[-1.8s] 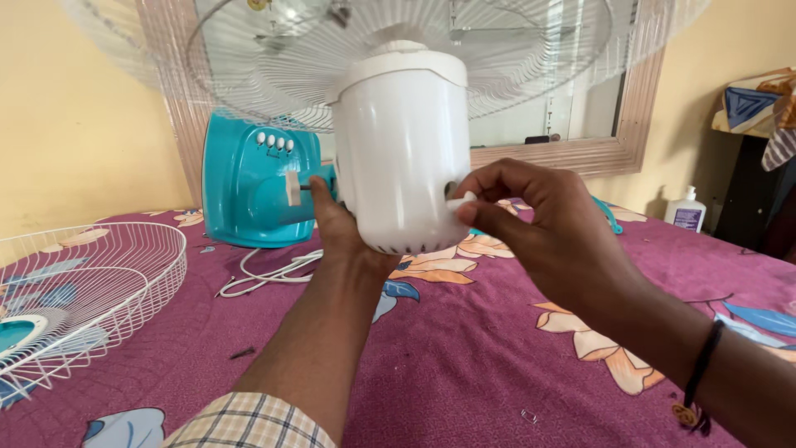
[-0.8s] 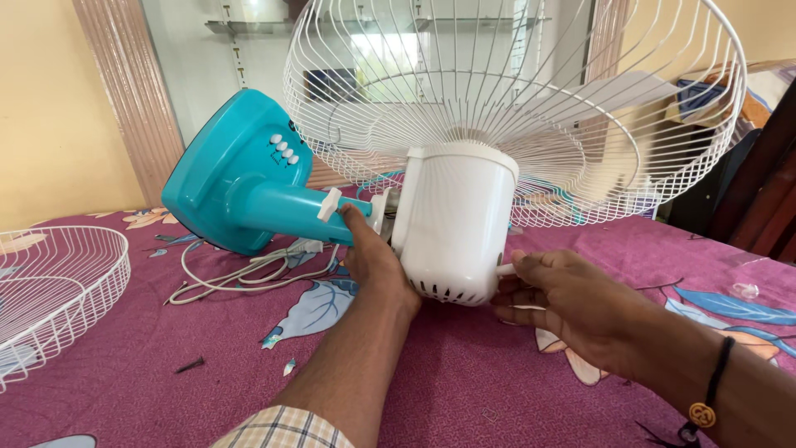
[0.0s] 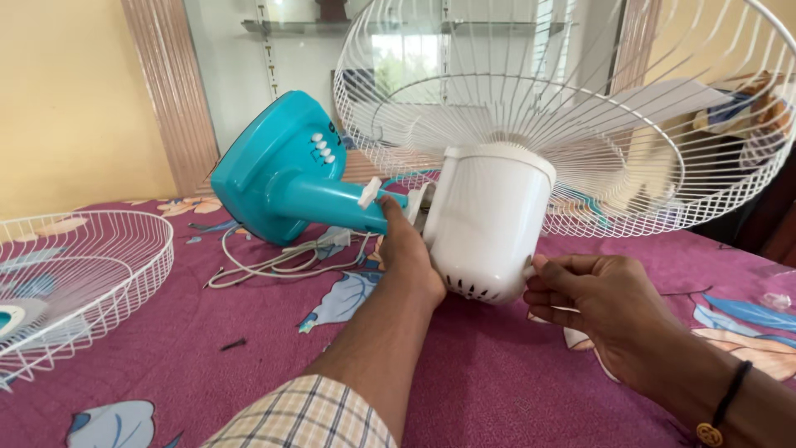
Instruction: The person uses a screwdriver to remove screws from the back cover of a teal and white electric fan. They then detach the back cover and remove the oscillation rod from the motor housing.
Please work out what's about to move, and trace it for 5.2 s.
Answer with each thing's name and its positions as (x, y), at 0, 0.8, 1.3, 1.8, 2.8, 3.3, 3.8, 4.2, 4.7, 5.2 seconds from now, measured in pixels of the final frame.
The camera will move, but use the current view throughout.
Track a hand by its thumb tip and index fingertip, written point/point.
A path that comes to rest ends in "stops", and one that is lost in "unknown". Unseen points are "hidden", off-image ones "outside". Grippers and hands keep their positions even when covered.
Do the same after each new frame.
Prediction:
teal and white electric fan: (429, 209) (433, 208) (432, 204) (422, 204) (428, 203) (404, 217) (386, 216) (386, 216) (354, 209) (367, 203)
white oscillation knob rod: (530, 270) (539, 269) hidden hidden (516, 211) stops
left hand: (381, 199)/(411, 222) (393, 199)/(426, 217) (345, 207)/(366, 230) (318, 185)/(346, 208) (356, 194)/(362, 210) (380, 208)/(373, 226) (433, 256)/(441, 265) (202, 241)/(251, 278) (220, 254)/(252, 260) (258, 260)/(282, 256)
right hand: (542, 261)/(527, 280) (531, 289)/(524, 290) (540, 255)/(605, 236) (444, 279)/(547, 248) (523, 250)/(532, 206) (510, 249)/(496, 191) (510, 234)/(556, 180) (386, 219)/(413, 184) (271, 266)/(321, 217) (358, 248)/(373, 203)

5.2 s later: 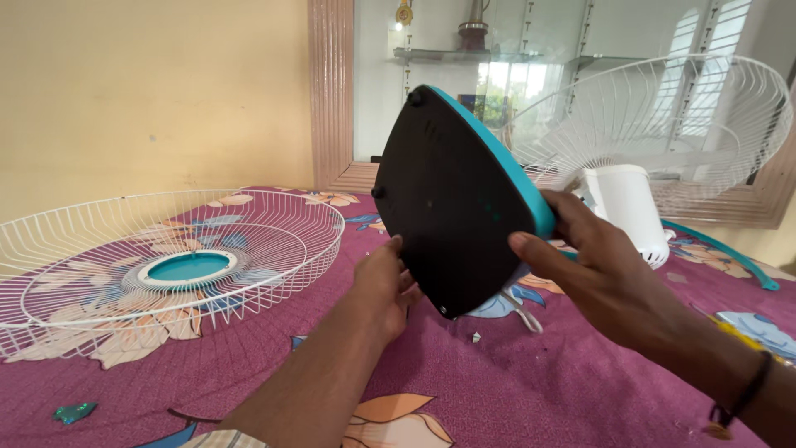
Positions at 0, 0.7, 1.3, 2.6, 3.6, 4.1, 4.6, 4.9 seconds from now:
teal and white electric fan: (504, 205) (549, 217) (518, 211) (540, 220) (573, 224) (620, 225) (615, 227) (630, 221)
black screw: (471, 300) (471, 300) (471, 300) (471, 300) (471, 300) (471, 300) (471, 300) (520, 287)
left hand: (398, 242)/(414, 243) (431, 190)/(454, 227) (412, 171)/(431, 198) (447, 191)/(446, 206) (463, 188)/(470, 228) (516, 192)/(504, 218) (443, 214)/(448, 241) (421, 280)/(417, 265)
right hand: (519, 239)/(525, 204) (711, 212)/(728, 218) (624, 231)/(608, 231) (641, 245)/(614, 222) (658, 240)/(652, 253) (717, 242)/(687, 236) (701, 263)/(711, 247) (748, 263)/outside

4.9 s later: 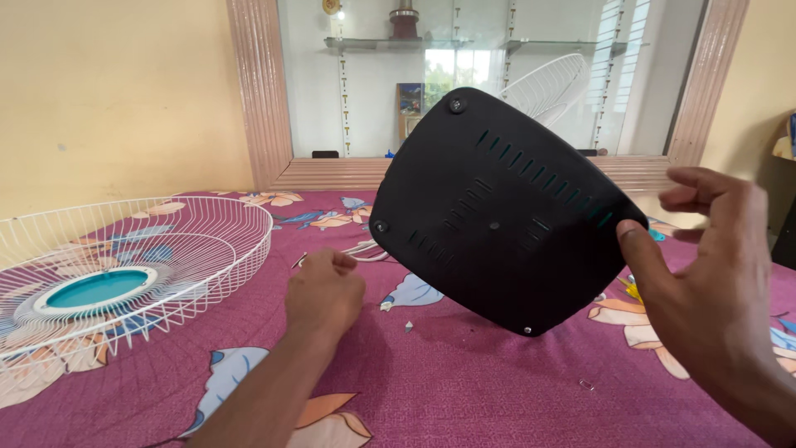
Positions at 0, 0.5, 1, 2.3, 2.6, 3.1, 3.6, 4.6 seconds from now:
teal and white electric fan: (504, 209) (520, 208) (520, 208) (520, 208) (507, 199) (499, 207) stops
black screw: (388, 295) (455, 259) (538, 216) (637, 228) (629, 223) (614, 226) (612, 225) (608, 223)
left hand: (350, 279)/(347, 265) (359, 292)/(349, 296) (533, 217)/(521, 211) (583, 210)/(587, 129) (607, 241)/(598, 143) (597, 250)/(579, 171) (598, 248)/(575, 172) (590, 239)/(569, 170)
right hand: (630, 237)/(677, 189) (610, 273)/(613, 270) (608, 261)/(623, 248) (641, 242)/(638, 241) (636, 238)/(636, 240) (622, 235)/(629, 244) (606, 229)/(615, 244) (671, 201)/(611, 257)

